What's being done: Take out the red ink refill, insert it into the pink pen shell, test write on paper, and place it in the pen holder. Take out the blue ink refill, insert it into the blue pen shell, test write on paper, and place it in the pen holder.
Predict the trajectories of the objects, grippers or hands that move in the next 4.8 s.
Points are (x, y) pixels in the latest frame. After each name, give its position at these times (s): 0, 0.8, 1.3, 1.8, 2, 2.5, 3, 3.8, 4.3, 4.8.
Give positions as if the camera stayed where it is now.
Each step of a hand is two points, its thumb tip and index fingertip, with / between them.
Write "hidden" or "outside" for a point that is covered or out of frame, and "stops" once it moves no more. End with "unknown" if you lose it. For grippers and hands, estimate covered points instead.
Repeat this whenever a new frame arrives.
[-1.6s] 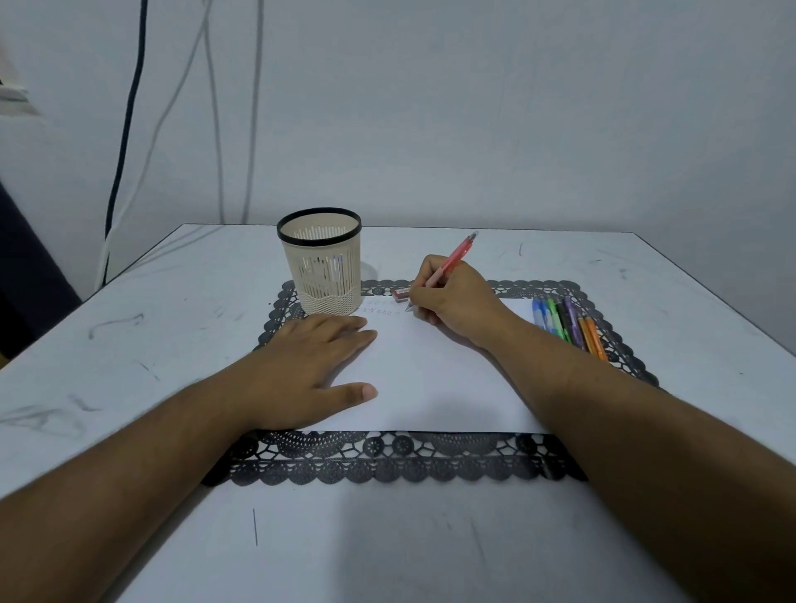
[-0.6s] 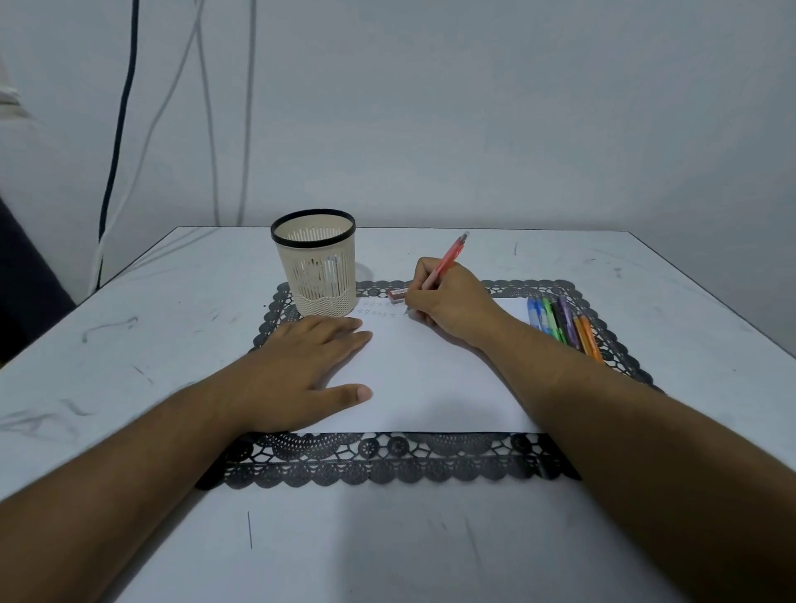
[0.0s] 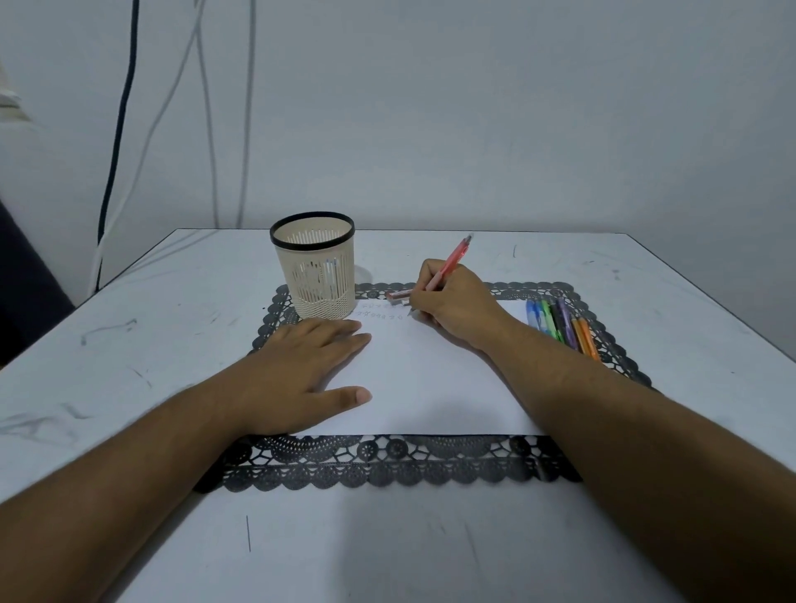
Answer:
pink pen: (444, 270) (439, 274) (479, 235) (385, 129) (336, 148) (312, 214) (318, 229) (327, 252) stops
blue pen: (532, 320) (532, 320) (532, 320) (532, 320) (532, 320) (532, 320) (532, 320) (532, 320) (609, 375) (592, 374)
left hand: (364, 387)/(369, 330) (364, 390)/(368, 332) (336, 296)/(343, 288) (343, 288)/(254, 228) (342, 298)/(286, 235) (343, 306)/(305, 244) (357, 260)/(350, 245) (419, 356)/(405, 347) (417, 359)/(397, 348) (417, 360)/(405, 347)
right hand: (417, 298)/(422, 298) (414, 309)/(422, 307) (449, 248)/(441, 256) (382, 119)/(377, 122) (339, 157)/(335, 109) (316, 206)/(304, 199) (440, 302)/(439, 310) (543, 308)/(564, 291) (511, 323)/(537, 307) (502, 334)/(527, 326)

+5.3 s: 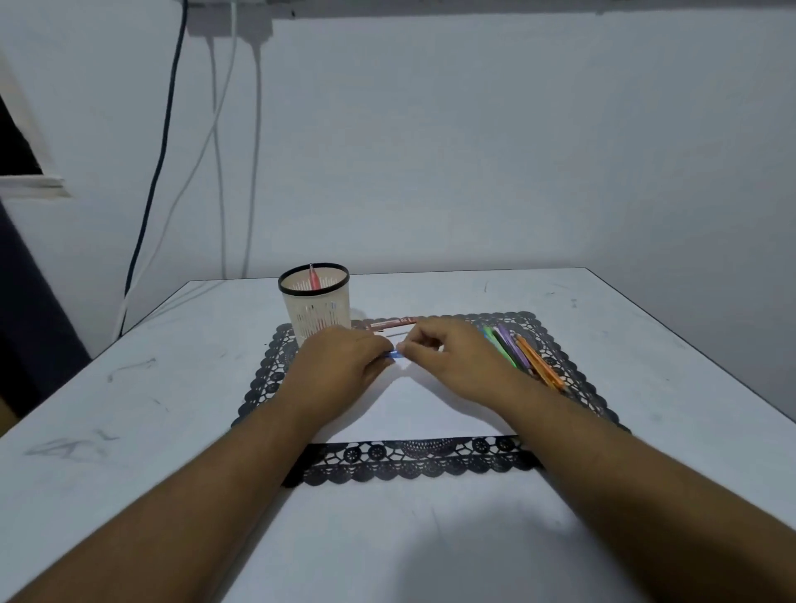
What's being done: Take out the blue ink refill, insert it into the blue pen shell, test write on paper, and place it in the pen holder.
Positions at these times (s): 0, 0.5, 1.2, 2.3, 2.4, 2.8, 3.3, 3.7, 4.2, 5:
blue pen: (393, 354) (378, 352) (378, 356) (376, 358) (376, 360) (384, 376) (388, 381) (389, 380) (387, 379) (400, 383)
small grey pen cap: hidden (414, 345) (417, 352) hidden hidden (421, 377) (427, 378) (427, 377) (436, 368) (419, 374)
left hand: (390, 355)/(383, 358) (379, 351)/(378, 354) (375, 354)/(374, 358) (370, 358)/(367, 369) (369, 361)/(364, 374) (378, 372)/(395, 370) (383, 377)/(392, 374) (383, 377)/(391, 376) (378, 376)/(385, 378) (398, 379)/(403, 376)
right hand: (400, 345)/(409, 359) (417, 341)/(414, 346) (423, 353)/(417, 353) (440, 407)/(436, 403) (445, 398)/(440, 396) (413, 361)/(410, 358) (440, 372)/(437, 371) (428, 377)/(432, 379) (446, 369)/(446, 372) (445, 343)/(439, 349)

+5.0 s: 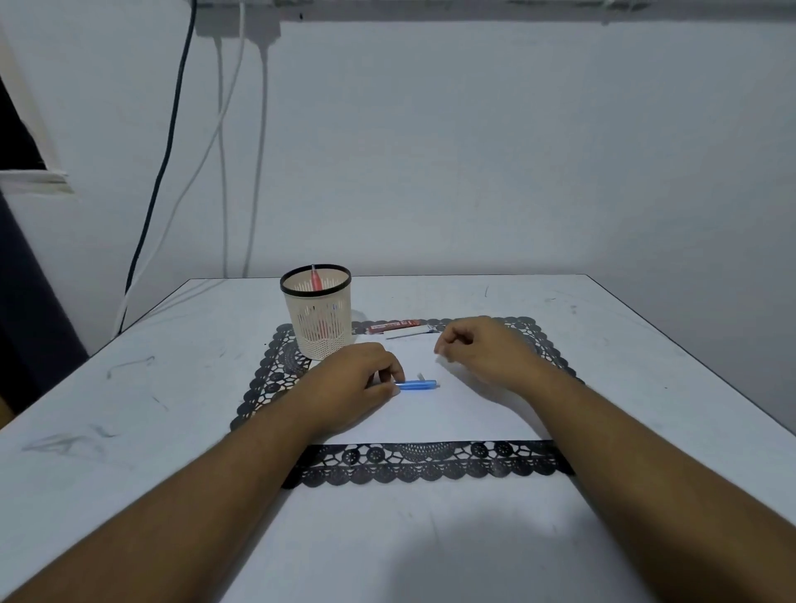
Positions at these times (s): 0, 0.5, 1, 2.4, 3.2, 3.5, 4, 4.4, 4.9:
red refill case: (396, 326) (396, 326) (393, 324) (388, 332) (389, 327) (376, 321) (375, 312) (378, 319) (372, 315)
left hand: (398, 382)/(403, 379) (399, 387)/(397, 386) (405, 385)/(399, 377) (380, 341)/(383, 332) (378, 337)/(378, 328) (380, 321)/(380, 306) (375, 315)/(382, 307) (375, 318)/(381, 311) (372, 315)/(376, 305)
right hand: (445, 347)/(439, 353) (432, 324)/(416, 322) (416, 318)/(400, 322) (408, 333)/(400, 313) (412, 323)/(407, 324) (403, 333)/(399, 334) (393, 336)/(382, 339) stops

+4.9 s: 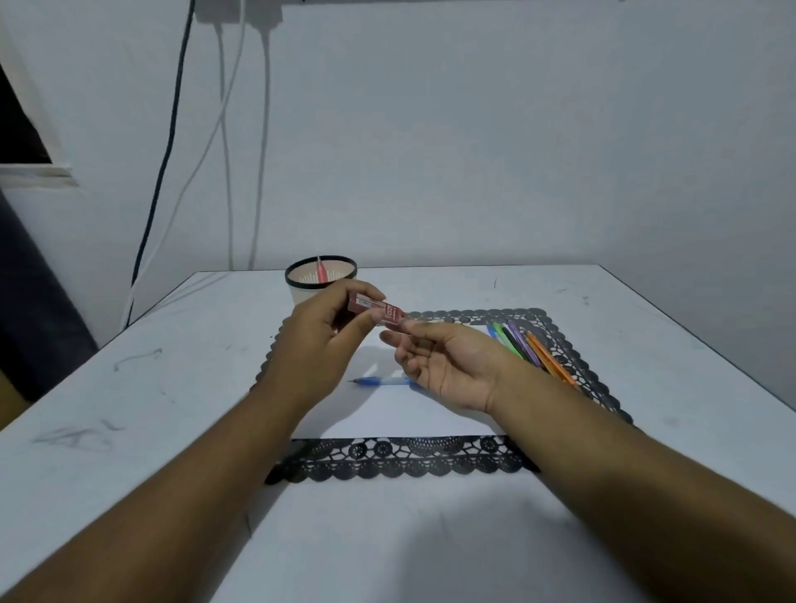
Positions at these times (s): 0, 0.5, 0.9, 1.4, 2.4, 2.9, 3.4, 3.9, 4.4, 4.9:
red refill case: (378, 308) (389, 317) (396, 332) (386, 308) (382, 309) (397, 327) stops
left hand: (378, 308)/(382, 298) (386, 329)/(394, 310) (399, 353)/(400, 319) (392, 317)/(396, 297) (369, 317)/(370, 302) (395, 358)/(403, 330) stops
right hand: (399, 331)/(386, 331) (416, 310)/(412, 313) (403, 317)/(405, 318) (396, 319)/(388, 323) (416, 308)/(415, 311) (428, 295)/(425, 297) (425, 300)/(423, 296) (420, 304)/(415, 296) (424, 296)/(425, 292) (424, 301)/(418, 291)

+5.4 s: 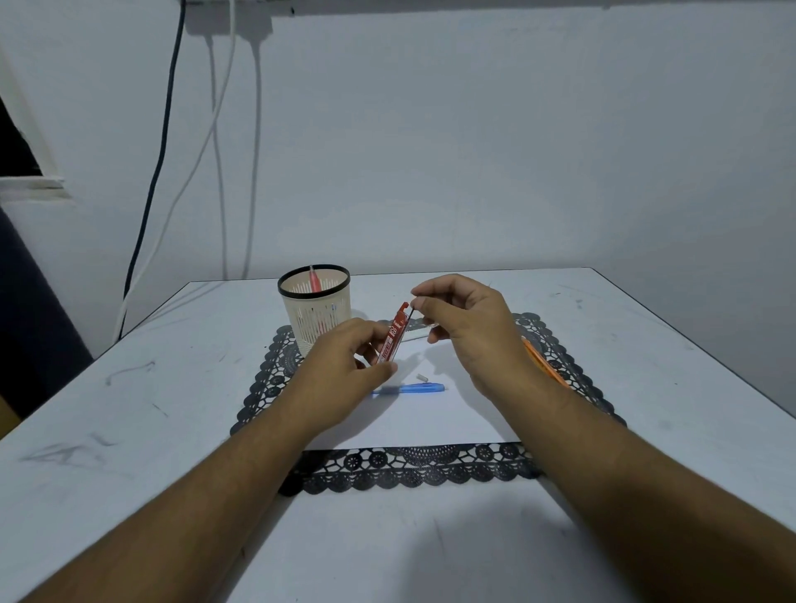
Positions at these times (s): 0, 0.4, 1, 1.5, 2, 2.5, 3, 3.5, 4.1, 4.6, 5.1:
red refill case: (394, 332) (395, 334) (395, 334) (393, 330) (393, 330) (389, 334) (390, 333) (387, 331) (381, 319) (377, 315) (373, 316)
left hand: (393, 362)/(403, 339) (395, 364)/(402, 340) (397, 353)/(401, 343) (394, 350)/(400, 341) (394, 350)/(399, 342) (391, 356)/(403, 340) (391, 355)/(397, 320) (386, 348)/(401, 317) (389, 324)/(392, 308) (380, 316)/(387, 307) (377, 311)/(380, 302)
right hand: (418, 303)/(416, 295) (419, 300)/(421, 296) (418, 295)/(429, 299) (413, 305)/(410, 303) (411, 312)/(409, 300) (413, 300)/(416, 305) (432, 283)/(432, 288) (410, 314)/(404, 319) (397, 328)/(390, 330) (393, 335)/(376, 341) (398, 327)/(392, 332)

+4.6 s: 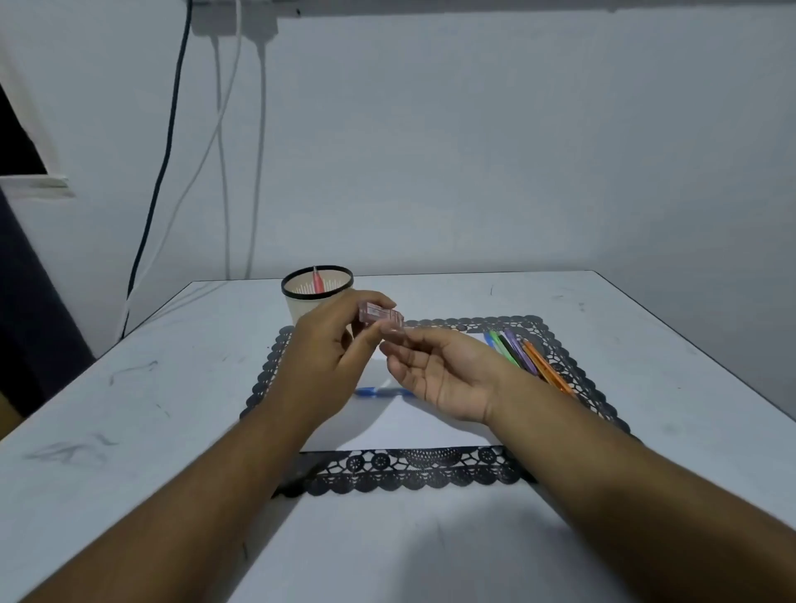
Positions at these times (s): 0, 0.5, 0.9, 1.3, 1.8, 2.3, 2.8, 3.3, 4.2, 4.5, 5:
red refill case: (382, 316) (378, 316) (386, 326) (392, 329) (396, 328) (398, 326) (400, 328) (401, 328) (401, 333) (403, 334) (392, 323)
thin refill stick: hidden hidden hidden hidden hidden (413, 315) (417, 316) (418, 314) (420, 316) (418, 318) (446, 289)
left hand: (384, 317)/(391, 308) (382, 312)/(385, 303) (383, 340)/(384, 325) (390, 349)/(389, 334) (396, 352)/(396, 337) (400, 350)/(399, 338) (400, 353)/(399, 337) (400, 352)/(400, 336) (398, 358)/(400, 343) (399, 361)/(402, 341) (397, 350)/(397, 329)
right hand: (397, 336)/(380, 341) (402, 327)/(396, 332) (421, 310)/(422, 310) (426, 304)/(426, 298) (415, 311)/(418, 311) (422, 308)/(420, 306) (432, 305)/(427, 304) (432, 300)/(428, 292) (425, 292)/(438, 296) (425, 293)/(429, 291) (466, 266)/(469, 267)

